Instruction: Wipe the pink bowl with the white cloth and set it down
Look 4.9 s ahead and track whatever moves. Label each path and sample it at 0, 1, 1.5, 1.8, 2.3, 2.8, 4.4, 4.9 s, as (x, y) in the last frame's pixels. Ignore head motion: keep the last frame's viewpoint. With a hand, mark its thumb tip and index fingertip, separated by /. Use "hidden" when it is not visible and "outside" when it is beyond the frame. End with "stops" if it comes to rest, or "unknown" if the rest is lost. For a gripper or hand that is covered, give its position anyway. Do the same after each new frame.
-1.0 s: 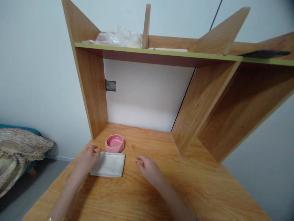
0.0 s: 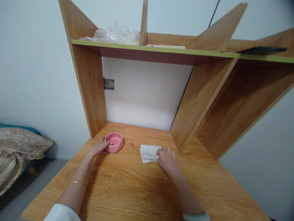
pink bowl: (113, 143) (135, 156) (138, 155) (140, 153) (142, 150) (141, 156) (142, 154) (143, 151)
white cloth: (151, 153) (142, 149) (146, 157) (147, 157) (149, 157) (150, 158) hidden (151, 157)
left hand: (111, 141)/(109, 139) (130, 150)/(133, 143) (137, 157)/(140, 143) (140, 156)/(137, 140) (145, 161)/(137, 143) (140, 163)/(139, 145) (139, 159)/(137, 144) (143, 160)/(135, 140)
right hand: (161, 156)/(158, 156) (146, 150)/(144, 153) (145, 155)/(148, 144) unknown

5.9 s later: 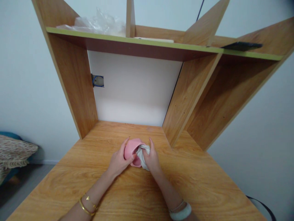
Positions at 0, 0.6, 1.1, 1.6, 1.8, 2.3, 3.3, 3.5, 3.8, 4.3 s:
pink bowl: (134, 151) (134, 151) (135, 147) (134, 151) (134, 153) (137, 144) (136, 144) (134, 146) (134, 152) (137, 145)

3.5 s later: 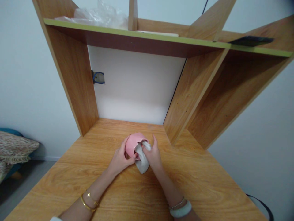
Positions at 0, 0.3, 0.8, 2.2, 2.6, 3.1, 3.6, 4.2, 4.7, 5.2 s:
pink bowl: (135, 144) (135, 150) (137, 143) (134, 150) (136, 145) (135, 149) (123, 138) (130, 139) (147, 139) (152, 141)
white cloth: (142, 158) (144, 159) (142, 157) (143, 160) (142, 159) hidden hidden (132, 161) stops
left hand: (136, 155)/(130, 137) (134, 158)/(133, 140) (139, 155)/(130, 136) (134, 157)/(132, 138) (137, 152)/(126, 134) (136, 156)/(132, 138) (118, 138)/(119, 137) (126, 141)/(122, 135) (132, 148)/(131, 139) (122, 142)/(124, 143)

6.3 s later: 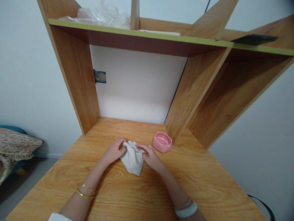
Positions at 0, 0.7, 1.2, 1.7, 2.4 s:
white cloth: (132, 158) (136, 153) (136, 153) (139, 157) (169, 162)
left hand: (126, 147)/(128, 146) (128, 143)/(128, 141) (126, 146)/(125, 140) (127, 152)/(127, 149) (128, 150)/(127, 152)
right hand: (144, 156)/(135, 147) (142, 152)/(141, 142) (147, 148)/(147, 143) (150, 159)/(150, 151) (179, 161)/(178, 154)

